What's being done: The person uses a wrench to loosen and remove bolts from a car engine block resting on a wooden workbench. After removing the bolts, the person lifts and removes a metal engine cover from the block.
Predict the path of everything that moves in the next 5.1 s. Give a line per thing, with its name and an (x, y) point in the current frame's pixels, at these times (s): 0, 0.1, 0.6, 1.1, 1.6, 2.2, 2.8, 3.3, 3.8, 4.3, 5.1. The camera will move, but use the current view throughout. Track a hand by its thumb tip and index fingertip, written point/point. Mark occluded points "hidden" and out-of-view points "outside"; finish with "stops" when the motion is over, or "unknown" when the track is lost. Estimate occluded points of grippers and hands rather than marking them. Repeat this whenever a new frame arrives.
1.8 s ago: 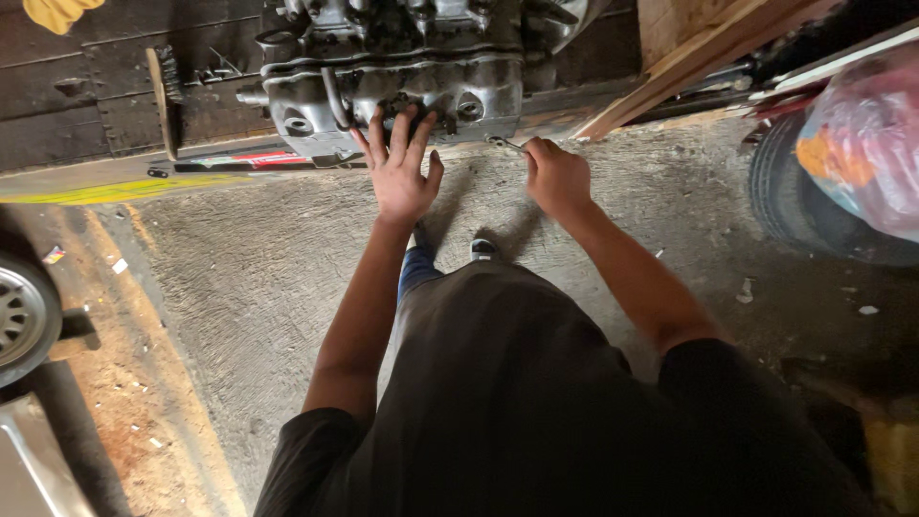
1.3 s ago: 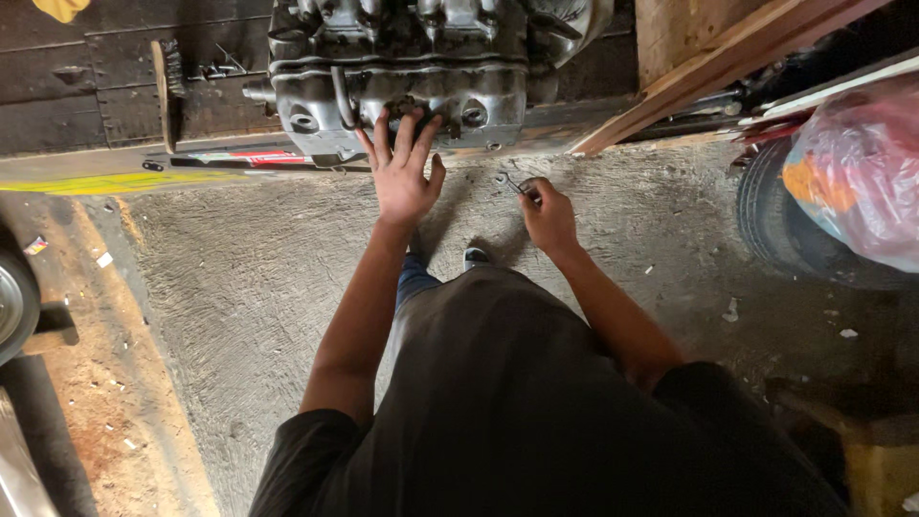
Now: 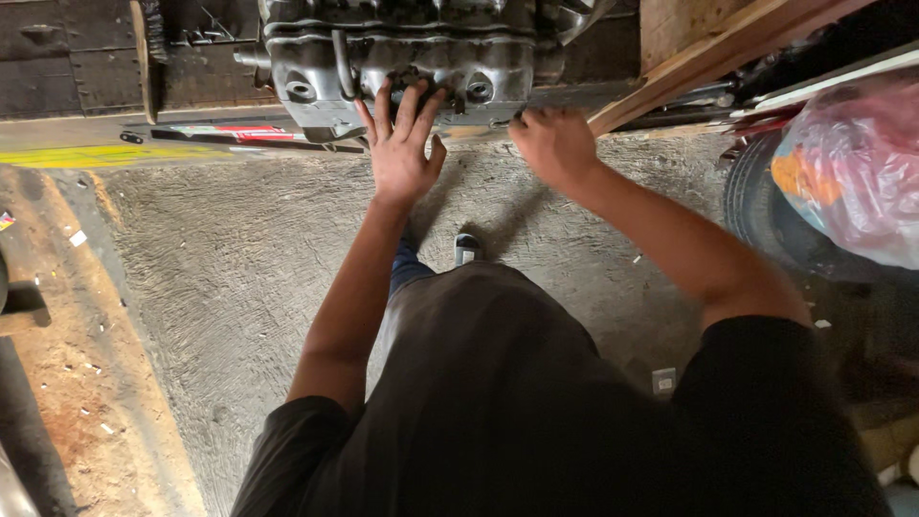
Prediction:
small silver wrench: (514, 122) (513, 120) (504, 147) (504, 146) (513, 124) (506, 148) (507, 142) (512, 114) (531, 146) (502, 146) (512, 144)
right hand: (531, 137)/(527, 131) (532, 130)/(527, 124) (508, 158)/(511, 155) (504, 154)/(508, 147) (526, 131)/(524, 121) (509, 161)/(511, 152) (510, 154)/(514, 143) (526, 133)/(524, 124) (533, 155)/(532, 150) (506, 160)/(507, 146) (520, 158)/(519, 147)

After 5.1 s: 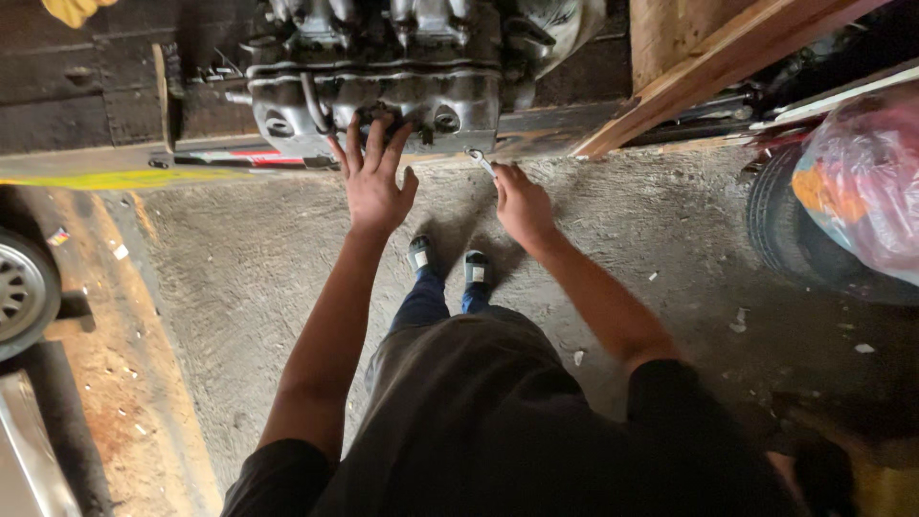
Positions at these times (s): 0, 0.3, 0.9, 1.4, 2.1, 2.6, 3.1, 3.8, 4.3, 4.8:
small silver wrench: (490, 168) (490, 172) (497, 158) (501, 183) (490, 179) (494, 177) (492, 177) (515, 163) (503, 186) (506, 185)
left hand: (408, 171)/(405, 127) (408, 169)/(405, 128) (414, 168)/(412, 121) (409, 171)/(407, 125) (411, 182)/(413, 139) (419, 187)/(422, 135) (418, 187)/(421, 134) (408, 194)/(411, 138) (417, 199)/(421, 145) (416, 194)/(424, 144)
right hand: (498, 181)/(496, 171) (496, 183)/(494, 173) (516, 176)/(509, 154) (499, 195)/(504, 190) (489, 192)/(492, 185) (491, 189)/(494, 183) (491, 189)/(493, 184) (521, 176)/(519, 169) (503, 198)/(505, 195) (504, 194)/(509, 192)

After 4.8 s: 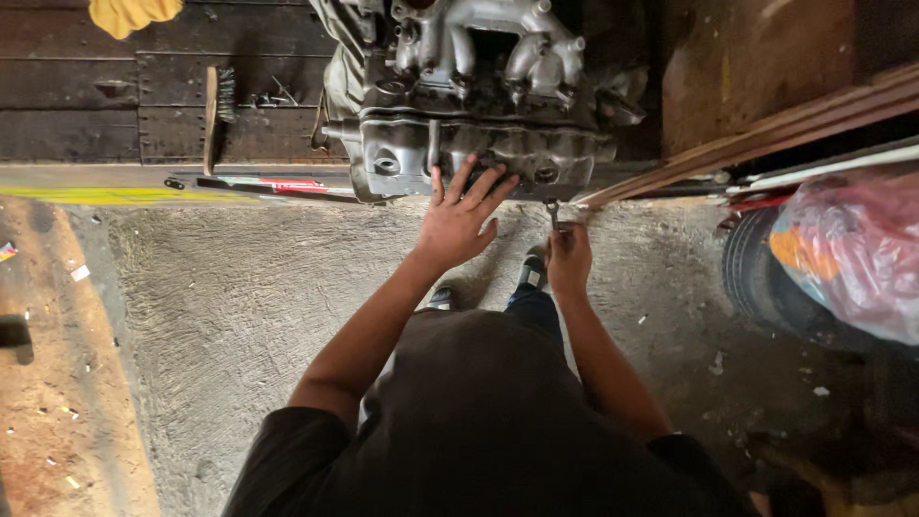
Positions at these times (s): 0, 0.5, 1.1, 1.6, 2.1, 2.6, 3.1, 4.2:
right hand: (554, 230)/(558, 229) (577, 227)/(579, 222) (543, 229)/(544, 227) (562, 229)/(565, 221) (558, 235)/(556, 227) (540, 234)/(536, 227) (550, 230)/(549, 225) (551, 228)/(556, 220)

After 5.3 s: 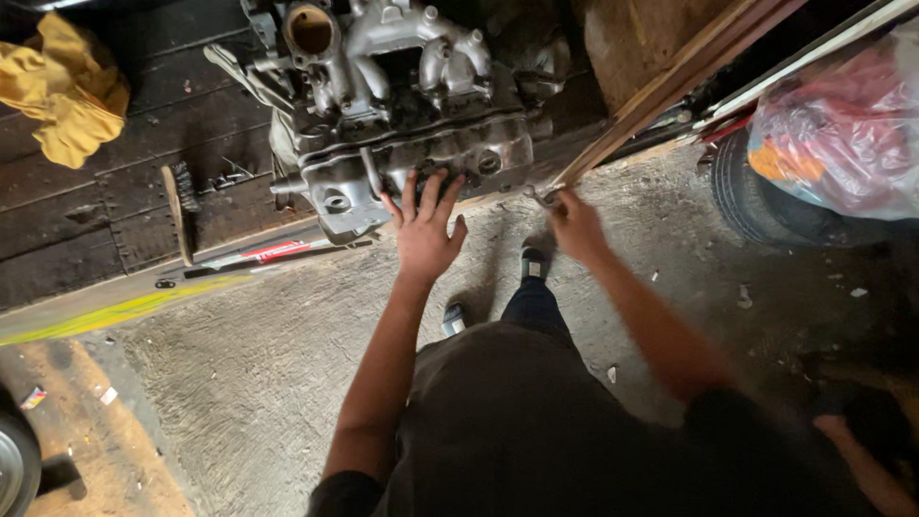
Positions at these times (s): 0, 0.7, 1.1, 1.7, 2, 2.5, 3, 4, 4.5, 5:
small silver wrench: (544, 203) (517, 208) (517, 207) (527, 193) (527, 182) (518, 213) (511, 207) (535, 208) (511, 206) (511, 205)
right hand: (547, 206)/(549, 193) (519, 217)/(517, 211) (517, 216)/(516, 211) (538, 213)/(531, 194) (542, 202)/(535, 194) (520, 222)/(520, 215) (517, 215)/(516, 215) (536, 213)/(536, 212) (517, 210)/(511, 206) (510, 207)/(509, 207)

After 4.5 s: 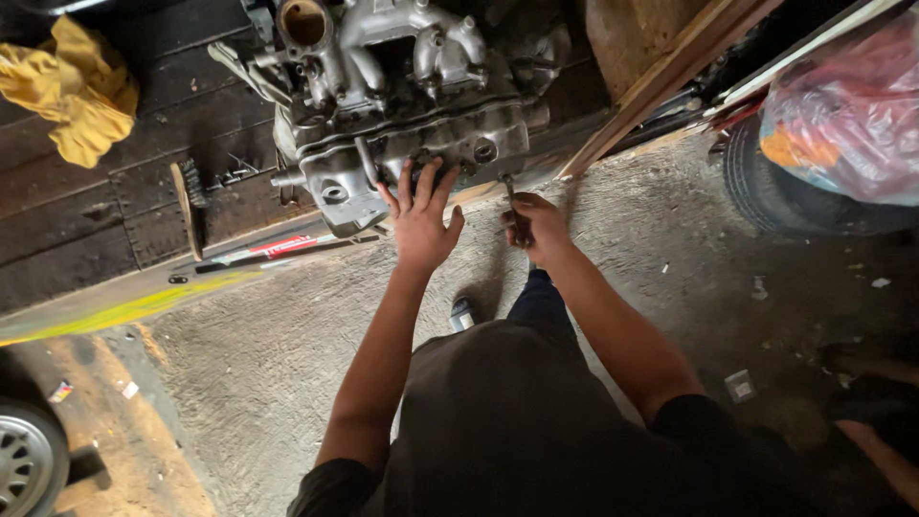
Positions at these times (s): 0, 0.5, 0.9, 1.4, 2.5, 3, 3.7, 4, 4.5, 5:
small silver wrench: (511, 198) (511, 197) (525, 179) (518, 198) (532, 188) (524, 198) (523, 196) (521, 195) (533, 198) (523, 196)
right hand: (518, 202)/(512, 198) (510, 199)/(509, 199) (540, 195)/(531, 184) (522, 203)/(521, 204) (529, 196)/(535, 185) (533, 200)/(524, 199) (534, 198)/(524, 201) (534, 198)/(526, 201) (536, 199)/(531, 206) (532, 197)/(525, 202)

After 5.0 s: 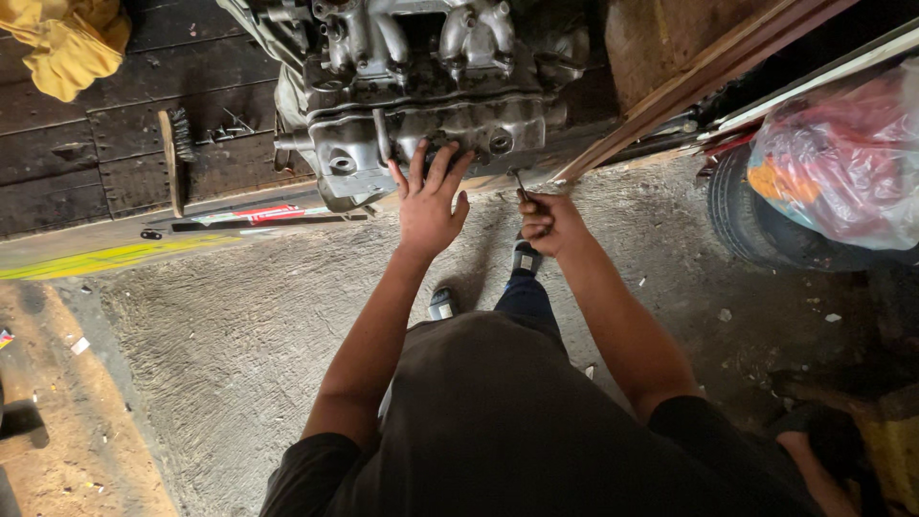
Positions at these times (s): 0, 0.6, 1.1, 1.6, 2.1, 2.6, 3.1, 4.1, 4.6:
small silver wrench: (523, 191) (542, 182) (539, 177) (540, 188) (543, 179) (541, 175) (540, 182) stops
left hand: (462, 194)/(467, 154) (458, 196)/(464, 161) (417, 170)/(371, 119) (414, 165)/(366, 118) (417, 167)/(367, 120) (415, 166)/(367, 118) (415, 164)/(366, 118) (495, 201)/(495, 193) (498, 210)/(497, 198)
right hand: (532, 193)/(525, 197) (520, 177)/(529, 187) (518, 171)/(524, 179) (518, 187)/(531, 180) (519, 175)/(529, 180) (520, 174)/(519, 184) (525, 172)/(522, 187) (521, 176)/(515, 189) (519, 174)/(526, 175)

